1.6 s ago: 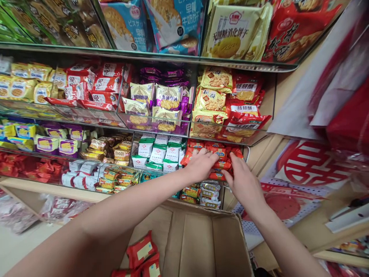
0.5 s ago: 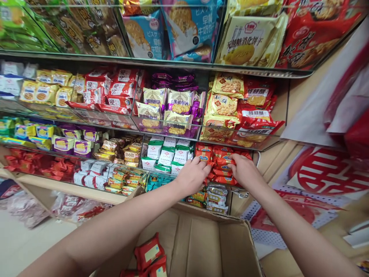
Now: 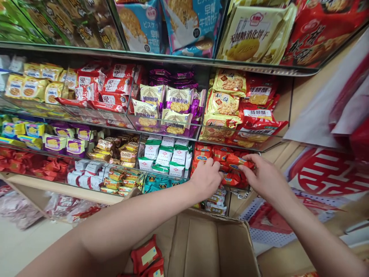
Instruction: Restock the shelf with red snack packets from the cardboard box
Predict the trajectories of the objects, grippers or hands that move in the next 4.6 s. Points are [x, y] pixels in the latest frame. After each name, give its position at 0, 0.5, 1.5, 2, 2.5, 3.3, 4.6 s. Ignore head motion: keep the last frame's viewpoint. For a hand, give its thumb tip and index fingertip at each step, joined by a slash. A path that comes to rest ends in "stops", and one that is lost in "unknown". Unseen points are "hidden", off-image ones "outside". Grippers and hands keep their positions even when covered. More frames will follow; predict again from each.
red snack packet: hidden hidden hidden hidden hidden [201, 181] [201, 196]
left hand: [222, 184]/[219, 179] [219, 175]/[215, 173] [221, 175]/[220, 158] [222, 177]/[221, 158] [219, 179]/[215, 165] [199, 187]/[204, 168] [204, 193]/[193, 179]
right hand: [243, 165]/[242, 160] [251, 179]/[252, 175] [233, 170]/[232, 165] [231, 164]/[229, 162] [232, 163]/[230, 163] [228, 164]/[227, 164] [212, 207]/[209, 205]

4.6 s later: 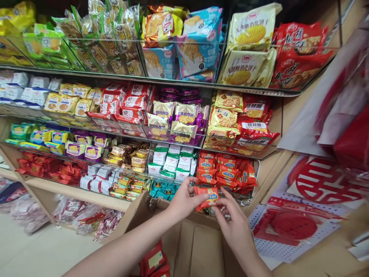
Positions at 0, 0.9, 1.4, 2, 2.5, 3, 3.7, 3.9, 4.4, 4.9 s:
red snack packet: [207, 197] [207, 167] [212, 171] [205, 179] stops
red snack packet with yellow label: [153, 259] [153, 259] [153, 259] [153, 259] [163, 261] [172, 241] [192, 257] [187, 255] [185, 259] [189, 228]
red snack packet: hidden hidden hidden hidden hidden hidden [207, 251] [202, 254] [198, 244] [217, 180]
left hand: [210, 194]/[199, 182] [211, 176]/[207, 160] [217, 174]/[212, 157] [193, 198]/[199, 192] outside/[173, 247] [169, 244]/[178, 226] [203, 228]/[204, 235] [195, 219]/[193, 237] [194, 222]/[191, 240] [196, 210]/[196, 206]
right hand: [217, 208]/[214, 207] [214, 159]/[213, 159] [224, 171]/[224, 163] [228, 173]/[223, 167] outside unknown

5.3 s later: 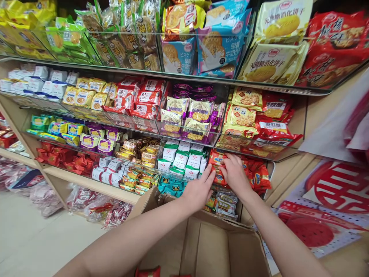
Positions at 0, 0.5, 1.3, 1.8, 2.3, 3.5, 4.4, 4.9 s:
left hand: [211, 192]/[216, 172] [209, 188]/[215, 169] [204, 183]/[213, 167] [207, 186]/[214, 167] [209, 192]/[217, 171] [211, 195]/[220, 175] [221, 189]/[231, 170] [219, 189]/[228, 169]
right hand: [221, 166]/[220, 165] [222, 176]/[220, 169] [218, 179]/[222, 164] [217, 181]/[222, 166] [225, 165]/[232, 156] [228, 178]/[237, 163] [240, 167]/[239, 167] [246, 175]/[244, 169]

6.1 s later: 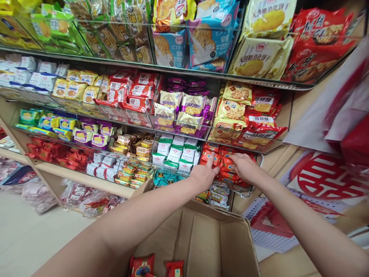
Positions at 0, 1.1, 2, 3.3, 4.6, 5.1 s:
red snack packet: hidden hidden hidden [207, 204] [238, 175] [236, 171]
left hand: [210, 178]/[219, 168] [213, 177]/[212, 156] [207, 181]/[207, 162] [200, 194]/[202, 193] [238, 186]/[239, 168] [237, 181]/[239, 165]
right hand: [233, 165]/[227, 160] [222, 173]/[228, 158] [220, 188]/[226, 171] [213, 221]/[213, 208] [242, 168]/[245, 167] [244, 171]/[240, 158]

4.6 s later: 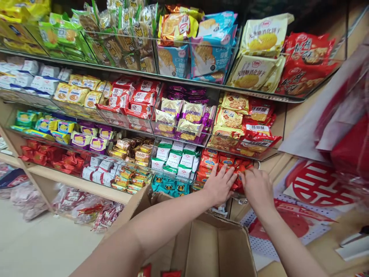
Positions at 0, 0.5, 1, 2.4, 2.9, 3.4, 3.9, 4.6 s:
red snack packet: [238, 182] [236, 178] [234, 179] [231, 177] stops
red snack packet: hidden hidden hidden hidden hidden [208, 266] [215, 225] [226, 210]
left hand: [237, 192]/[239, 175] [236, 188]/[239, 171] [229, 185]/[233, 171] [213, 219]/[228, 212] unknown
right hand: [241, 175]/[244, 174] [243, 178]/[240, 165] [236, 191]/[241, 177] [225, 237]/[220, 222] unknown

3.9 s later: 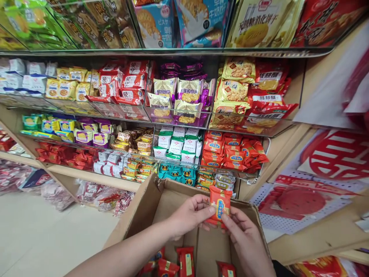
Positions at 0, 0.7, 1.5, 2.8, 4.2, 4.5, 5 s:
red snack packet: [220, 206] [230, 190] [231, 157] stops
red snack packet with yellow label: [227, 270] [227, 270] [227, 270] [227, 270] [227, 270] [227, 270] [226, 254]
left hand: [217, 209]/[215, 207] [217, 197]/[215, 188] [233, 165]/[231, 147] [236, 170]/[240, 142] [237, 168]/[240, 142] [239, 166]/[239, 142] unknown
right hand: [223, 218]/[219, 208] [241, 198]/[245, 192] [237, 145]/[235, 135] [238, 167]/[246, 152] [241, 174]/[244, 157] [244, 176]/[245, 158] unknown

